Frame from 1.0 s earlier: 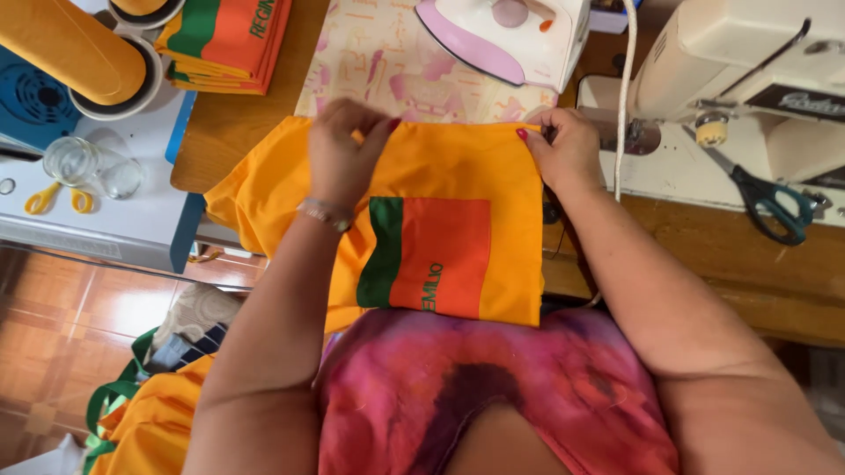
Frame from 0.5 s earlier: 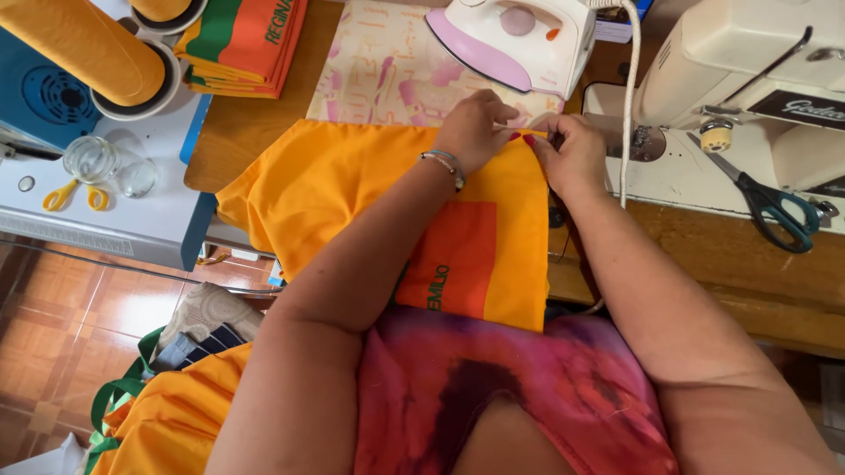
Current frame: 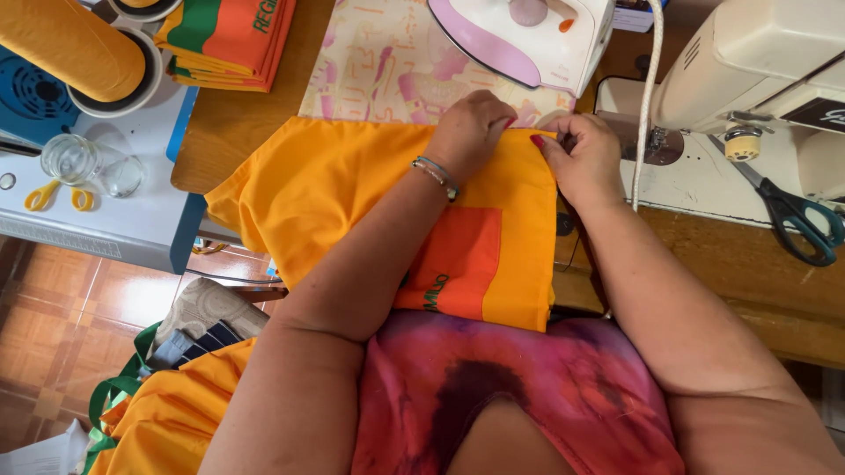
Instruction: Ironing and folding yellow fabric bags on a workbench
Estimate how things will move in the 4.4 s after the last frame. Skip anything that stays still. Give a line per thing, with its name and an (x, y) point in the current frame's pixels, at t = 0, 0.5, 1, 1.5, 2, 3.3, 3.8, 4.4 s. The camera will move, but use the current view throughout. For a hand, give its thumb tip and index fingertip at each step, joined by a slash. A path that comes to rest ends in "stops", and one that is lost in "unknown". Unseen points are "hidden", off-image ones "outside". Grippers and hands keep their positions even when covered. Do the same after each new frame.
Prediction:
black-handled scissors: (779, 202) (779, 202) (779, 202) (779, 202) (779, 202) (779, 203) (779, 227) (643, 203)
left hand: (508, 121)/(514, 113) (510, 126)/(510, 133) (506, 123)/(514, 123) (507, 121)/(521, 103) (520, 135)/(517, 129) (505, 122)/(510, 129) (508, 124)/(511, 122) (510, 116)/(505, 124)
right hand: (540, 138)/(549, 130) (538, 136)/(548, 129) (539, 134)/(549, 128) (541, 135)/(548, 127) (616, 159)/(612, 160) (806, 245)/(802, 215) (792, 276)/(805, 231) (662, 235)/(656, 191)

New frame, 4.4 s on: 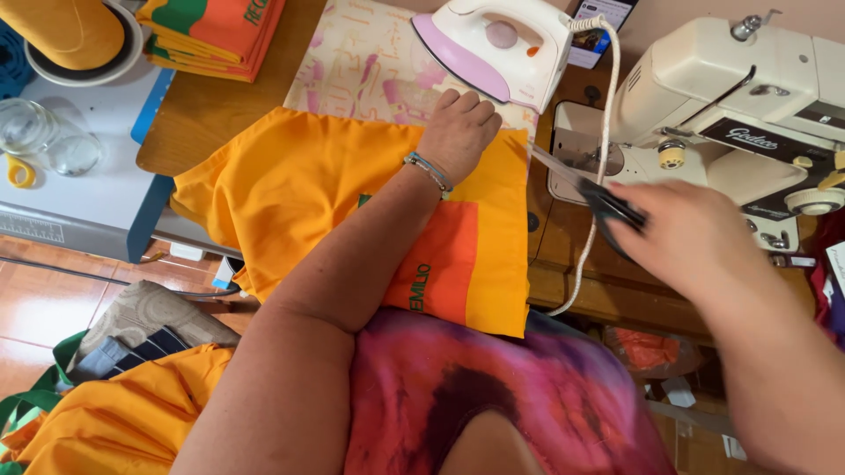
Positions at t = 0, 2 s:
yellow fabric bag with orange and green pocket: (370, 208) (383, 220)
left hand: (489, 123)/(484, 130) (175, 308)/(160, 296)
right hand: (619, 226)/(614, 189) (680, 296)/(677, 252)

